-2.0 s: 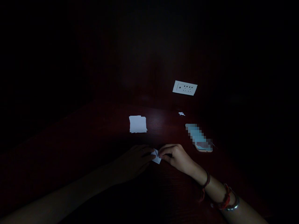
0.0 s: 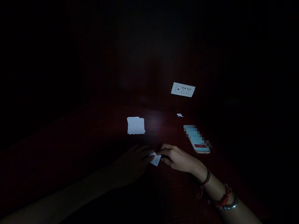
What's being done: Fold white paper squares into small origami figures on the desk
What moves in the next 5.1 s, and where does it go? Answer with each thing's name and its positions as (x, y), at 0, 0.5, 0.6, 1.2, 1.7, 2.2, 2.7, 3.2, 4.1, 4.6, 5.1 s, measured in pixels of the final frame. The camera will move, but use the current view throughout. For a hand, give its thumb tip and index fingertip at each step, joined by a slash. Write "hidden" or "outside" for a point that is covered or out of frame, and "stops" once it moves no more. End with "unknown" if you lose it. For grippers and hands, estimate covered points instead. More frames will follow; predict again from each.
folded white paper square: (156, 159) (156, 159) (156, 159) (155, 158) (154, 160) (152, 159) (153, 159) (151, 157) (154, 154) (156, 155) (145, 149)
left hand: (144, 165)/(156, 157) (146, 165)/(156, 158) (146, 165)/(156, 158) (143, 165)/(155, 158) (144, 165)/(156, 158) (149, 152)/(151, 155) (148, 154)/(152, 157) (145, 153)/(147, 156) (149, 152)/(153, 151) (148, 153)/(154, 153) (141, 144)/(142, 148)
right hand: (164, 160)/(156, 157) (167, 159)/(156, 154) (167, 159)/(156, 154) (170, 159)/(161, 158) (160, 158)/(158, 154) (157, 155)/(157, 155) (161, 157)/(158, 159) (170, 150)/(169, 152) (159, 153)/(157, 154) (159, 156)/(156, 157) (166, 149)/(165, 151)

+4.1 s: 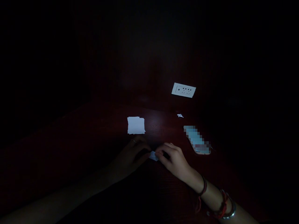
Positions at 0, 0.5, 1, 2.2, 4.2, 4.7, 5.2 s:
folded white paper square: (153, 156) (156, 156) (145, 150) (154, 158) (151, 163) (149, 158) (151, 157)
left hand: (148, 153)/(152, 152) (148, 154)/(153, 155) (140, 145)/(141, 149) (147, 155)/(151, 152) unknown
right hand: (158, 154)/(156, 155) (158, 157)/(155, 158) (165, 150)/(164, 152) (158, 153)/(156, 148) (158, 158)/(155, 157) (167, 166)/(161, 172) (155, 169)/(150, 155)

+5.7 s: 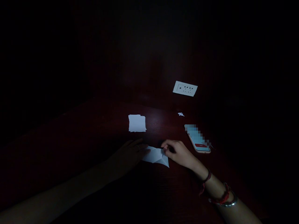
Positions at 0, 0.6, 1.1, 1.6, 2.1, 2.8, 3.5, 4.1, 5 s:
folded white paper square: (155, 156) (153, 156) (155, 164) (153, 159) stops
left hand: (140, 156)/(150, 151) (146, 160)/(150, 158) (150, 166)/(155, 162) (147, 162)/(150, 155) (148, 161)/(153, 155) (148, 160)/(151, 155) (148, 159)/(156, 144) (145, 156)/(155, 147) (147, 155)/(153, 143)
right hand: (165, 151)/(161, 150) (164, 151)/(162, 138) (163, 149)/(160, 149) (162, 149)/(161, 136) (162, 151)/(159, 135) (161, 152)/(155, 138) (162, 152)/(156, 138) (161, 152)/(158, 142) (160, 153)/(155, 152)

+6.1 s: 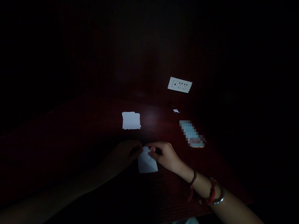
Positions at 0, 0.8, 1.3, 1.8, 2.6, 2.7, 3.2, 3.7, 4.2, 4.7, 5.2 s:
left hand: (142, 149)/(143, 150) (144, 149)/(145, 147) (146, 148)/(147, 147) (145, 147)/(146, 147) (146, 150)/(146, 148) (146, 150)/(147, 147) (145, 147)/(147, 146) (144, 148)/(147, 148) (144, 147)/(146, 147) (144, 147)/(143, 148) (147, 152)/(148, 145)
right hand: (150, 152)/(144, 147) (150, 149)/(146, 145) (150, 146)/(147, 147) (150, 146)/(148, 147) (151, 148)/(149, 149) (151, 147)/(149, 149) (152, 146)/(148, 147) (152, 147)/(149, 149) (151, 146)/(147, 147) (150, 148)/(147, 149) (154, 142)/(152, 146)

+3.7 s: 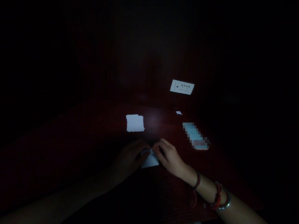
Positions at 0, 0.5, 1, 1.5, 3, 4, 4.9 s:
folded white paper square: (150, 158) (152, 160) (152, 162) (153, 160) (149, 164) stops
left hand: (149, 152)/(151, 151) (148, 151)/(151, 151) (148, 151)/(148, 152) (151, 156)/(153, 149) (149, 153)/(150, 153) stops

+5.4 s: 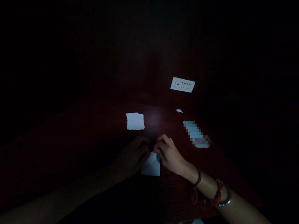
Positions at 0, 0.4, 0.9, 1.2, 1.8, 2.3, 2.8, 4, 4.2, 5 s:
folded white paper square: (151, 164) (149, 160) (150, 158) (156, 161) (151, 147) (152, 149) (150, 148) (150, 148) (149, 148) (153, 150)
left hand: (148, 153)/(150, 154) (146, 149)/(147, 152) (145, 149)/(145, 152) (147, 153)/(153, 149) (143, 157)/(151, 154) (144, 155)/(150, 155) (148, 153)/(149, 135) (147, 153)/(149, 134) (147, 152)/(148, 134) (147, 154)/(152, 152)
right hand: (158, 150)/(155, 152) (156, 149)/(156, 149) (158, 148)/(157, 150) (159, 149)/(154, 150) (159, 150)/(157, 142) (160, 148)/(156, 138) (159, 146)/(156, 135) (157, 145)/(156, 135) (156, 146)/(154, 136) (157, 146)/(154, 144)

